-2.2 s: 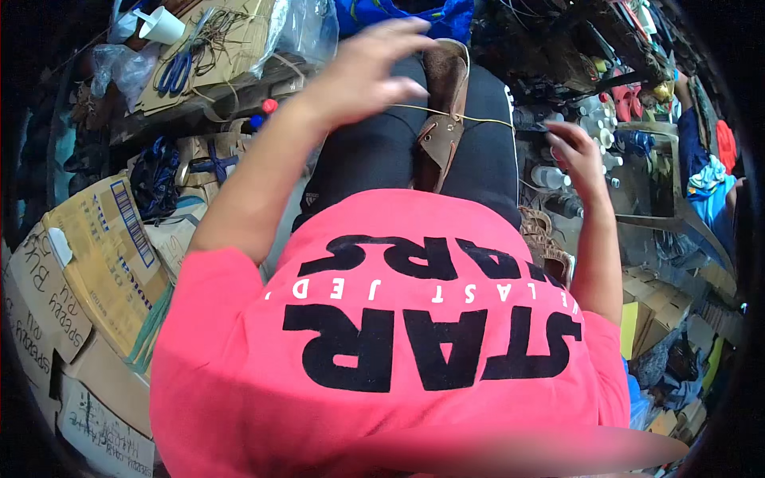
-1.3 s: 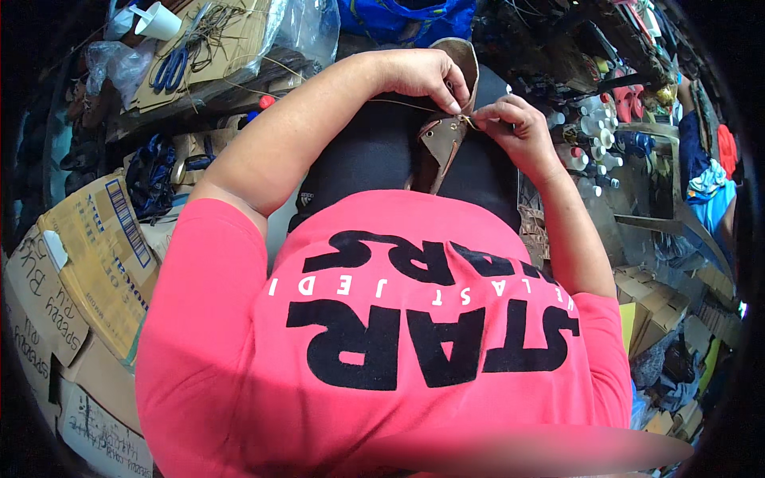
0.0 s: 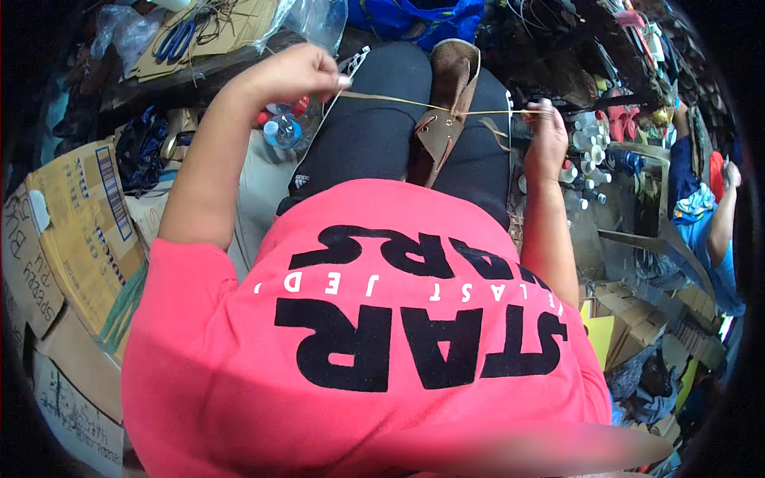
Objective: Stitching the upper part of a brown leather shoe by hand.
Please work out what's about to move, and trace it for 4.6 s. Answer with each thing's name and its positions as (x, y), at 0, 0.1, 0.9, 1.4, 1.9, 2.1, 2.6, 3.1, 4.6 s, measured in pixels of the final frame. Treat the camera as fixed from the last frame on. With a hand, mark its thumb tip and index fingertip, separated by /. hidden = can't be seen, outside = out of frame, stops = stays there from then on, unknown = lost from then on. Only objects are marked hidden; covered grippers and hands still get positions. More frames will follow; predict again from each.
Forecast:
brown leather shoe: (447, 110) (447, 110) (447, 110) (469, 109) (460, 116) (449, 119) (452, 122) (453, 119) (447, 112)
tan stitching thread with needles: (457, 112) (456, 114) (465, 127) (465, 127) (465, 127) (465, 127) (480, 125) (477, 118) (458, 110)
left hand: (345, 87)/(326, 94) (356, 36)/(345, 62) (310, 31)/(315, 34) (440, 173)/(450, 128) (454, 132)/(455, 101) (471, 102)/(480, 69) (478, 117)/(485, 82) (466, 102)/(481, 80) (403, 104)/(413, 101)
right hand: (541, 102)/(528, 107) (559, 106)/(536, 97) (549, 167)/(556, 144) (484, 112)/(509, 90) (473, 98)/(479, 98) (477, 103)/(496, 85) (488, 153)/(504, 158) (515, 150)/(504, 129) (488, 143)/(472, 123)

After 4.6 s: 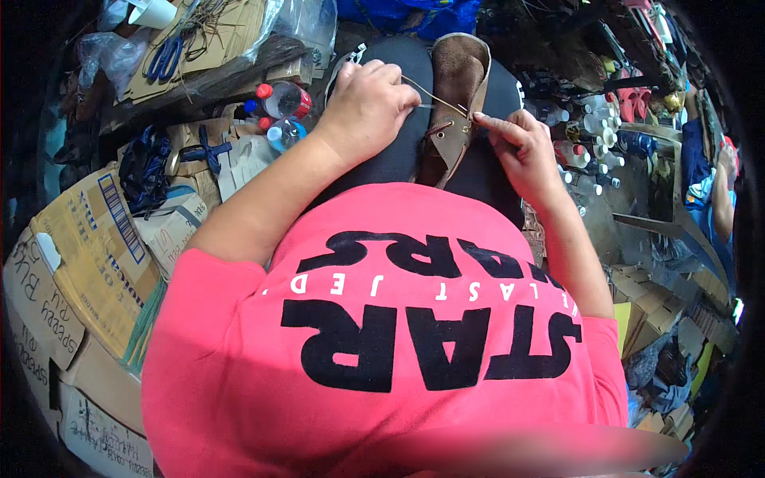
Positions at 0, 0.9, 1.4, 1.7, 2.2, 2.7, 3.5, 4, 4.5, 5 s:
tan stitching thread with needles: (464, 116) (466, 116) (462, 115) (465, 117) (470, 116) (477, 117) (470, 132) (462, 116) stops
left hand: (407, 104)/(417, 100) (440, 110)/(452, 106) (437, 115)/(447, 104) (450, 111)/(449, 103) (440, 109)/(436, 103) (447, 109)/(449, 106) (414, 64)/(421, 66) (89, 72)/(85, 72) (392, 106)/(382, 91) (223, 40)/(219, 22)
right hand: (498, 139)/(481, 119) (500, 125)/(480, 112) (485, 128)/(476, 107) (474, 120)/(473, 109) (497, 128)/(505, 123) (532, 89)/(534, 80) (608, 55)/(585, 45) (655, 239)/(659, 231) (492, 136)/(496, 115) (582, 165)/(581, 151)

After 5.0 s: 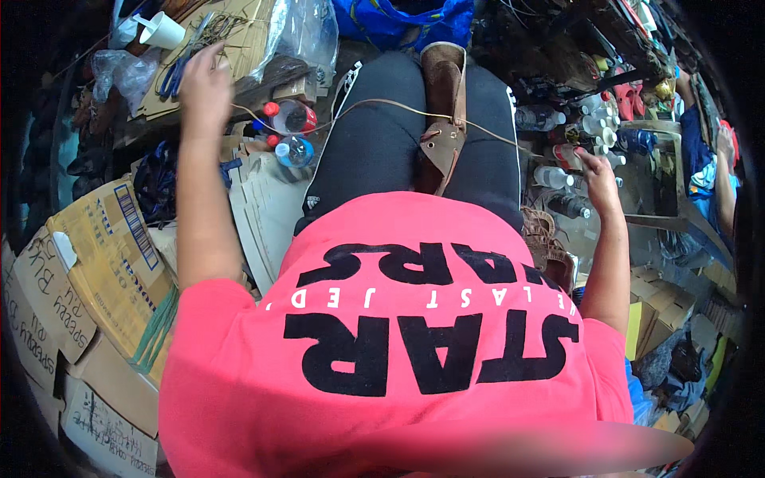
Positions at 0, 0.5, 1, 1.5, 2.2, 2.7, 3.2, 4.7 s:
brown leather shoe: (443, 117) (447, 125) (449, 126) (446, 126) (442, 120) (442, 120) (442, 120) (462, 110)
tan stitching thread with needles: (457, 119) (463, 120) (463, 122) (452, 119) (450, 120) (451, 121) (474, 140) (474, 140)
left hand: (229, 61)/(225, 45) (459, 118)/(453, 106) (451, 120)/(464, 112) (446, 114)/(466, 105) (389, 144)/(399, 116) (335, 35)/(327, 69) (352, 81)/(339, 65) (430, 165)/(442, 131)
right hand: (581, 165)/(579, 151) (488, 115)/(483, 110) (484, 134)/(479, 125) (477, 127)/(474, 124) (476, 141)/(484, 130) (550, 94)/(549, 120) (556, 138)/(564, 109) (478, 106)/(477, 104)

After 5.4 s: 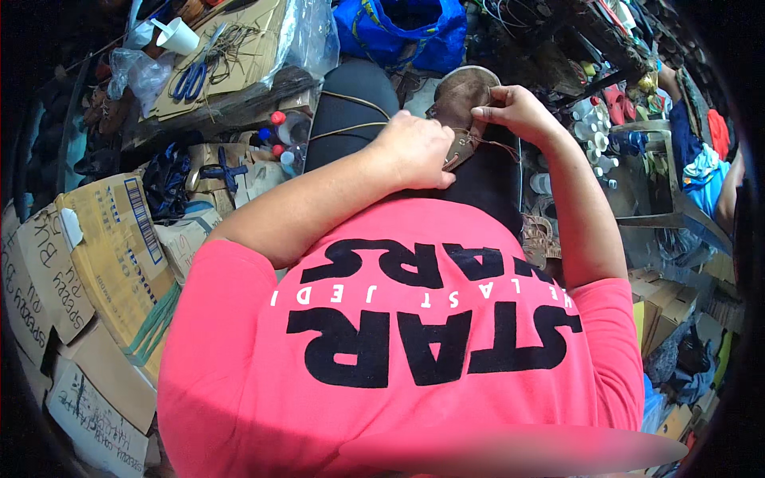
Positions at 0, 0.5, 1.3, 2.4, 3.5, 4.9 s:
brown leather shoe: (460, 116) (455, 127) (448, 124) (450, 129) (454, 127) (446, 121)
tan stitching thread with needles: (476, 140) (476, 140) (476, 140) (470, 126) (467, 126) (457, 125)
left hand: (444, 175)/(434, 139) (447, 126)/(436, 106) (435, 103)/(438, 85) (478, 116)/(468, 103) (464, 116)/(476, 112) (281, 44)/(287, 36)
right hand: (474, 113)/(478, 111) (470, 110)/(467, 105) (471, 115)/(477, 108) (504, 159)/(522, 162) (496, 141)/(484, 130) (484, 137)/(469, 127)

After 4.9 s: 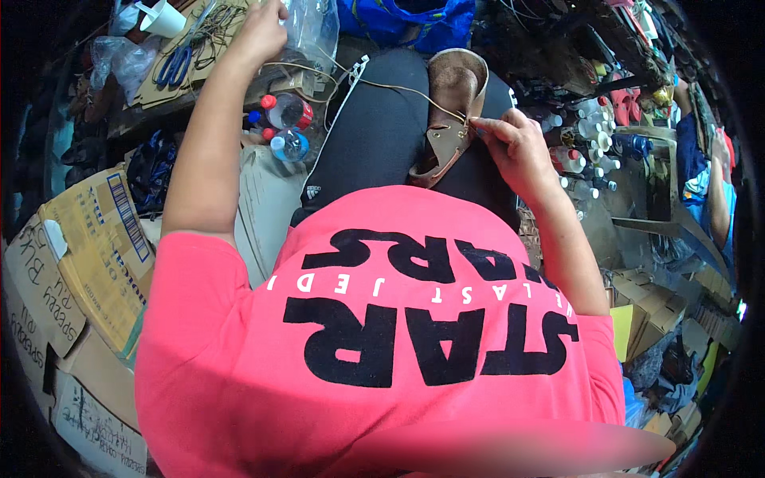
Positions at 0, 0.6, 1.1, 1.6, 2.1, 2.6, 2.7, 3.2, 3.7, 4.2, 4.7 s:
tan stitching thread with needles: (464, 121) (469, 123) (470, 124) (471, 123) (470, 123) (466, 116) (467, 115) (468, 119) (471, 118) (455, 114) (501, 138)
left hand: (278, 21)/(286, 13) (435, 109)/(443, 106) (435, 110)/(447, 110) (451, 112)/(459, 112) (450, 121)/(451, 110) (439, 111)/(432, 104) (443, 110)/(438, 104) (449, 112)/(448, 110) (447, 113)/(448, 112) (421, 107)/(427, 107) (476, 111)/(471, 125)
right hand: (490, 136)/(475, 124) (502, 133)/(481, 120) (500, 134)/(480, 119) (499, 134)/(476, 117) (482, 129)/(480, 114) (489, 125)/(491, 123) (489, 125)/(494, 123) (517, 120)/(515, 114) (530, 104)/(537, 100) (493, 122)/(489, 120) (532, 66)/(508, 69)

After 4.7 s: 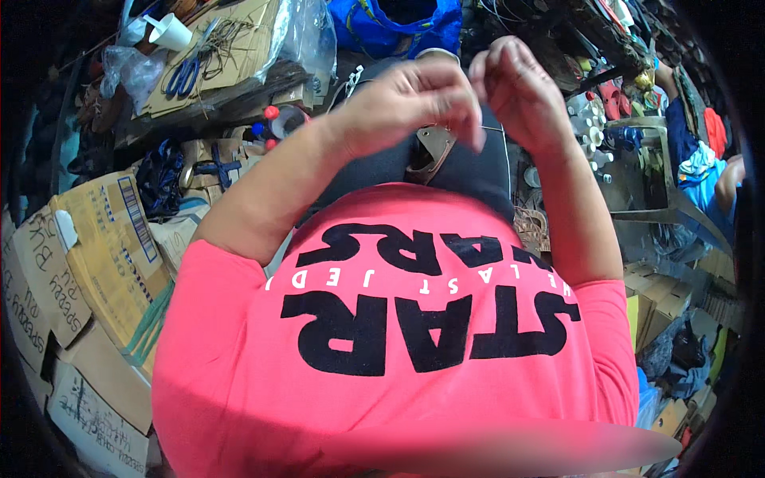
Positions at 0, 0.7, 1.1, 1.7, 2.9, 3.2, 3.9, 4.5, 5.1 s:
brown leather shoe: (435, 136) (435, 136) (435, 136) (435, 136) (442, 122) (439, 124) (439, 113) (439, 113) (448, 108)
tan stitching thread with needles: (488, 129) (457, 118) (459, 117) (460, 119) (454, 120) (445, 118) (452, 116) (457, 117) (470, 120)
left hand: (459, 102)/(457, 117) (274, 61)/(275, 36) (348, 86)/(340, 92) (427, 101)/(428, 64) (445, 118)/(460, 112) (440, 111)/(455, 108) (365, 127)/(370, 115) (333, 50)/(324, 79) (449, 169)/(432, 115)
right hand: (508, 59)/(488, 65) (583, 175)/(586, 158) (522, 148)/(527, 145) (511, 122)/(506, 110) (477, 130)/(468, 123) (468, 121)/(466, 120) (479, 126)/(486, 121) (542, 106)/(540, 130) (458, 92)/(455, 53)

